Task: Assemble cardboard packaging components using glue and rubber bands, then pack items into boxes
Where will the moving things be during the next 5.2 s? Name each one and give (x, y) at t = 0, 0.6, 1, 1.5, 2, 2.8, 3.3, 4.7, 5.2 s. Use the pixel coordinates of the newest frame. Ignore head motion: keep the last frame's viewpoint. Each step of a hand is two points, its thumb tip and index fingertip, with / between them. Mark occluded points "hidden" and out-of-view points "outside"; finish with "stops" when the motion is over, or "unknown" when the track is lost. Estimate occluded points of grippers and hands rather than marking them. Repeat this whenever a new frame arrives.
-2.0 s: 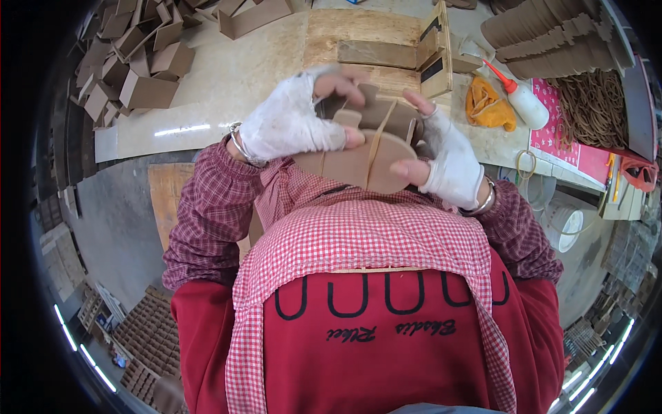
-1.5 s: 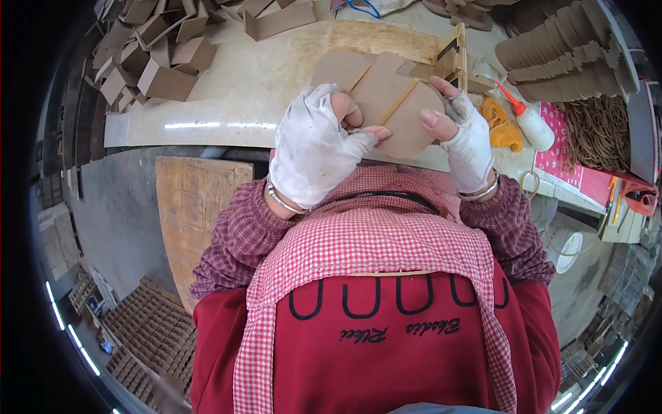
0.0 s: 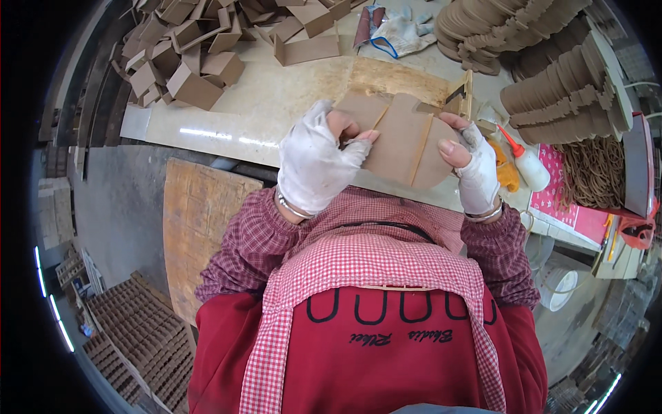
cardboard box bound with rubber bands: (395, 140) (401, 143) (400, 121) (392, 89) (396, 84) (403, 87) (390, 86) (213, 253) (224, 267)
left hand: (356, 136)/(348, 129) (355, 103)/(349, 102) (353, 79)/(359, 76) (322, 100)/(333, 111) (357, 129)/(362, 123) (314, 105)/(324, 101) (323, 108)/(327, 110) (206, 262)/(211, 261) (207, 272)/(209, 274)
right hand: (448, 143)/(442, 119) (453, 145)/(443, 120) (464, 119)/(441, 109) (457, 76)/(440, 69) (462, 80)/(444, 72) (469, 80)/(447, 74) (463, 78)/(435, 76) (385, 168)/(358, 149) (397, 164)/(379, 145)

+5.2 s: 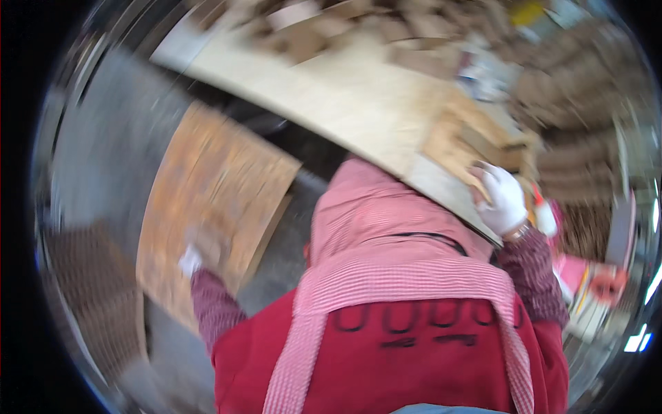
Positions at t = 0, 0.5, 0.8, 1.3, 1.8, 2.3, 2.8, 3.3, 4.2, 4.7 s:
U-shaped folded cardboard strip: (422, 60) (422, 60) (414, 58) (413, 97) (423, 113) (501, 164) (516, 178) (517, 182) (519, 190) (521, 186)
white glue bottle with red nozzle: (544, 215) (544, 215) (541, 225) (538, 223) (569, 234) (561, 193) (564, 200) (566, 202) (568, 192) (568, 193)
left hand: (191, 240)/(190, 243) (382, 74)/(375, 61) (387, 43)/(374, 43) (373, 71)/(373, 76) (383, 96)/(382, 93) (468, 182)/(478, 134) (486, 202)/(506, 157) (487, 206)/(504, 159) (489, 215)/(512, 169) (489, 210)/(513, 165)
right hand: (480, 188)/(477, 168) (547, 235)/(554, 228) (546, 234)/(553, 228) (528, 237)/(544, 225) (572, 246)/(567, 232) (575, 200)/(565, 186) (578, 204)/(565, 184) (579, 207)/(567, 183) (580, 196)/(568, 177) (578, 198)/(569, 181)

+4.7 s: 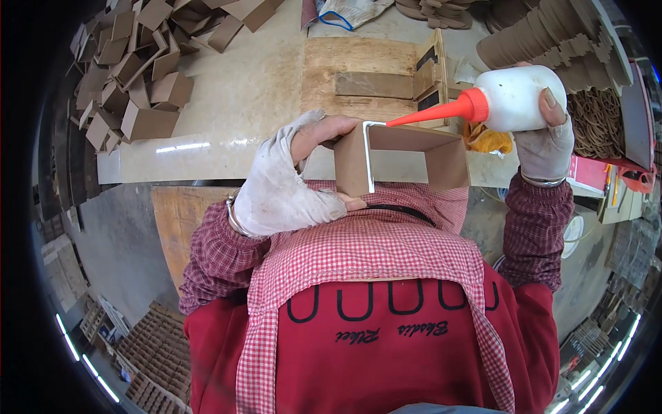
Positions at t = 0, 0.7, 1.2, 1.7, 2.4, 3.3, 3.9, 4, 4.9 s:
U-shaped folded cardboard strip: (401, 140) (397, 136) (398, 136) (392, 131) (381, 65) (377, 56) (384, 59) (385, 62) (393, 73)
white glue bottle with red nozzle: (516, 98) (539, 123) (547, 135) (550, 154) (506, 136) (495, 125) (510, 121) (514, 117) (545, 85)
left hand: (357, 202)/(359, 127) (352, 205)/(352, 118) (348, 211)/(348, 121) (339, 201)/(334, 115) (313, 117)/(325, 107) (310, 103)/(333, 101) (315, 97)/(337, 111) (314, 96)/(338, 110) (319, 109)/(352, 98)
right hand: (541, 97)/(520, 69) (559, 125)/(546, 102) (567, 139)/(560, 121) (568, 156)/(565, 130) (537, 146)/(518, 107) (519, 132)/(511, 93) (531, 131)/(527, 96) (535, 128)/(531, 94) (572, 99)/(561, 74)

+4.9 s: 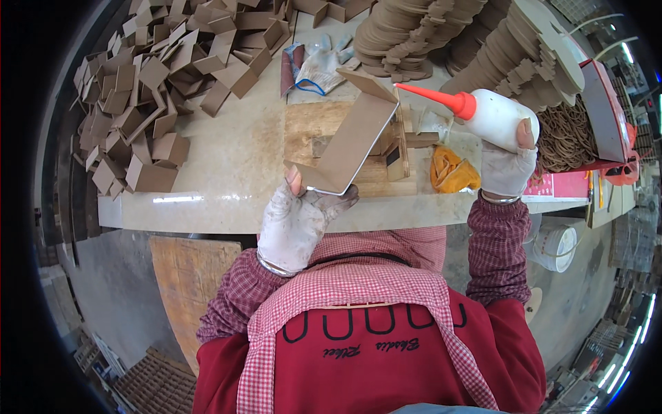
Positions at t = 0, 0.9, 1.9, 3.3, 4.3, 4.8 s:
white glue bottle with red nozzle: (498, 119) (496, 127) (486, 161) stops
rounded cardboard side panel: hidden hidden hidden hidden (352, 173) (369, 159)
rounded cardboard side panel: hidden hidden hidden hidden (422, 209) (445, 201)
left hand: (295, 176)/(323, 163) (296, 176)/(320, 159) (301, 135)/(300, 142) (252, 156)/(255, 147) (352, 172)/(345, 169) (364, 153)/(362, 147)
right hand: (524, 125)/(512, 103) (519, 131)/(506, 111) (557, 150)/(563, 143) (591, 96)/(596, 65) (442, 225)/(446, 208) (474, 214)/(474, 205)

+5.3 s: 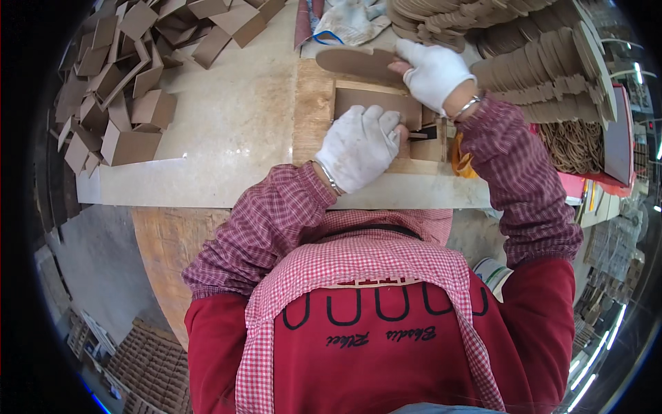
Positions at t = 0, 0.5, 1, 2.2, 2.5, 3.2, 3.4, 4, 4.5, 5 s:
U-shaped folded cardboard strip: (376, 102) (376, 102) (376, 102) (373, 111) (374, 110) (375, 112) (373, 113) (381, 106) (392, 108) (396, 109)
rounded cardboard side panel: (401, 135) (406, 134) (404, 131) (369, 131) (369, 132) (371, 133) (370, 133) (394, 131) (397, 131) (401, 130)
rounded cardboard side panel: (368, 64) (368, 82) (370, 87) (368, 86) (368, 87) (370, 88) (369, 88) (383, 87) (392, 87) (394, 87)
left hand: (395, 124)/(390, 122) (400, 130)/(396, 129) (398, 123)/(390, 120) (330, 141)/(330, 80) (338, 142)/(323, 87) (339, 143)/(326, 94) (351, 148)/(336, 108) (397, 117)/(381, 69) (390, 114)/(377, 69) (394, 113)/(378, 69)
right hand: (404, 61)/(403, 52) (395, 79)/(399, 73) (395, 88)/(398, 82) (409, 133)/(402, 82) (411, 129)/(402, 80) (412, 131)/(405, 84) (411, 130)/(406, 84) (409, 133)/(403, 90) (429, 97)/(451, 49) (426, 114)/(445, 97)

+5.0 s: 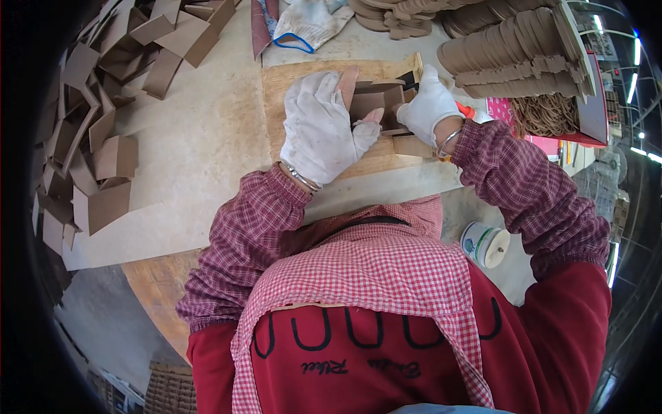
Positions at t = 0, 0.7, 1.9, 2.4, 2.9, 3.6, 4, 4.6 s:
U-shaped folded cardboard strip: (372, 106) (373, 105) (351, 113) (347, 115) (357, 67) (376, 139) (342, 133) (368, 178)
rounded cardboard side panel: (387, 131) (387, 131) (353, 137) (349, 141) (327, 118) (339, 162) (307, 162) (371, 225)
rounded cardboard side panel: (372, 87) (373, 87) (346, 89) (342, 91) (335, 35) (379, 99) (341, 98) (376, 157)
tan rubber band: hidden hidden hidden hidden hidden (514, 189) (499, 179) (489, 158)
left hand: (376, 114)/(354, 70) (373, 111)/(354, 70) (318, 122)/(301, 86) (320, 149)/(306, 92) (310, 159)/(291, 91) (297, 165)/(294, 128) (291, 167)/(282, 134) (364, 237)/(338, 169)
right hand: (403, 106)/(420, 84) (407, 112)/(425, 84) (385, 130)/(380, 76) (385, 127)/(382, 77) (367, 159)/(387, 90) (386, 221)/(379, 161) (480, 181)/(490, 173) (493, 161)/(493, 157)

